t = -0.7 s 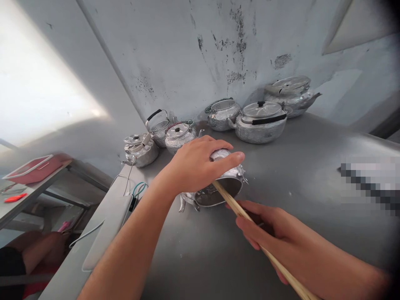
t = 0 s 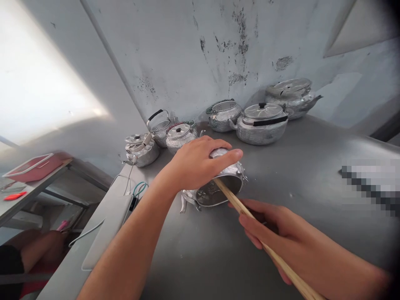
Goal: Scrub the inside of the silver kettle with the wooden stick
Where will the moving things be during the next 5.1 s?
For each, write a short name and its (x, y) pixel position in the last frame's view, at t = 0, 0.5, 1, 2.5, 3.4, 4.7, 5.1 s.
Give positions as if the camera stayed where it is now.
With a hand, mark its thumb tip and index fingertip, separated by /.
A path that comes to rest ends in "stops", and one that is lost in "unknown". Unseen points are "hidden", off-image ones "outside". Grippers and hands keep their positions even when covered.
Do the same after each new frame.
wooden stick: (260, 234) (258, 226) (243, 226) (249, 221) (256, 236) (253, 229) (252, 227)
left hand: (243, 151)/(236, 154) (247, 139)/(232, 155) (250, 141)/(236, 153) (248, 143)/(235, 157) (252, 151)/(241, 156) stops
right hand: (233, 216)/(249, 237) (231, 210)/(248, 231) (220, 213)/(230, 227) (221, 209)/(234, 226) (225, 210)/(234, 227) (225, 209)/(233, 229) (231, 208)/(235, 230)

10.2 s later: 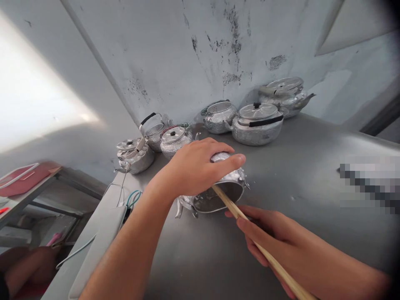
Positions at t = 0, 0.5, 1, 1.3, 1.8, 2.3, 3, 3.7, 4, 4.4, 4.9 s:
wooden stick: (256, 238) (260, 230) (256, 227) (256, 233) (254, 237) stops
left hand: (246, 157)/(239, 160) (239, 152)/(235, 160) (231, 147)/(231, 156) (247, 158)/(228, 156) (252, 165)/(234, 154) (252, 164)/(234, 156) (251, 167)/(236, 157) (248, 166)/(235, 156) (244, 166)/(235, 156) (250, 168)/(235, 156) (253, 167)/(235, 157)
right hand: (234, 218)/(239, 243) (233, 213)/(243, 239) (229, 213)/(241, 237) (231, 217)/(232, 228) (235, 219)/(232, 234) (233, 218)/(230, 232) (236, 217)/(235, 238) (230, 223)/(244, 246) stops

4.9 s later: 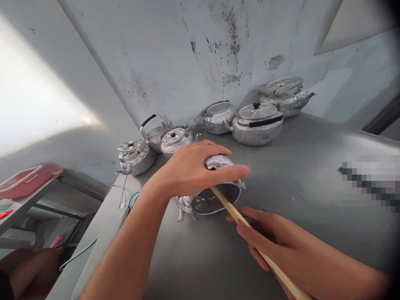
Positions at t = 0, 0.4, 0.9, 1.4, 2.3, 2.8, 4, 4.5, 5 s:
left hand: (252, 168)/(234, 157) (236, 157)/(236, 162) stops
right hand: (231, 223)/(245, 247) (233, 222)/(243, 247) (232, 222)/(243, 246) (230, 225)/(243, 246) (228, 224)/(236, 243) (230, 222)/(240, 243) (230, 223)/(240, 244) (229, 221)/(239, 243) (229, 223)/(236, 241)

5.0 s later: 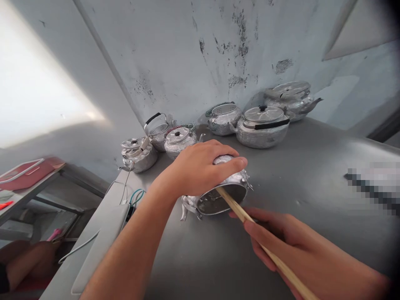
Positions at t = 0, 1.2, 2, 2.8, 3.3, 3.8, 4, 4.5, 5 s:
dented silver kettle without lid: (217, 184) (217, 184) (218, 182) (221, 180) stops
wooden stick: (259, 238) (258, 237) (260, 236) (272, 233) (265, 241) (267, 239) (263, 238) stops
left hand: (248, 159)/(242, 162) (247, 159)/(243, 163) (248, 157)/(235, 153) (261, 175)/(243, 152) (270, 190)/(250, 155) (254, 173)/(245, 152) (254, 171)/(242, 152) (252, 168)/(241, 150) (249, 167)/(241, 150)
right hand: (234, 225)/(240, 242) (233, 223)/(238, 241) (235, 222)/(247, 246) (244, 241)/(248, 235) (238, 234)/(246, 246) (238, 224)/(238, 231) (235, 225)/(239, 236) (236, 224)/(240, 235) (237, 223)/(236, 235)

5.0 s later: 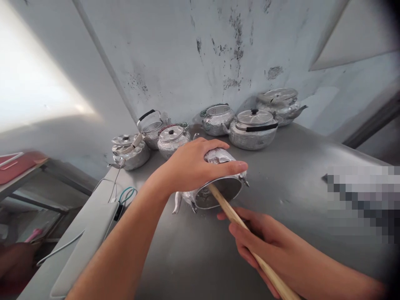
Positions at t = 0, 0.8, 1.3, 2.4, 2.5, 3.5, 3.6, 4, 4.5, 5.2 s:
dented silver kettle without lid: (214, 178) (212, 178) (213, 178) (213, 178) (213, 178) (213, 180) (213, 180) (213, 180) (213, 180) (189, 161)
wooden stick: (248, 236) (249, 236) (249, 236) (248, 233) (248, 232) (248, 232) (248, 231) (249, 233) (249, 233) (236, 204)
left hand: (238, 167)/(232, 150) (236, 165)/(230, 148) (235, 165)/(230, 148) (248, 163)/(229, 148) (248, 163)/(230, 148) (246, 161)/(231, 148) (246, 161)/(230, 148) (242, 161)/(230, 147) (248, 160)/(231, 148) (184, 131)/(177, 151)
right hand: (225, 221)/(223, 232) (224, 217)/(223, 230) (229, 218)/(235, 238) (227, 222)/(239, 243) (227, 222)/(237, 242) (228, 219)/(230, 237) (228, 218)/(231, 236) (224, 217)/(229, 233) (227, 216)/(233, 235) (242, 224)/(243, 230)

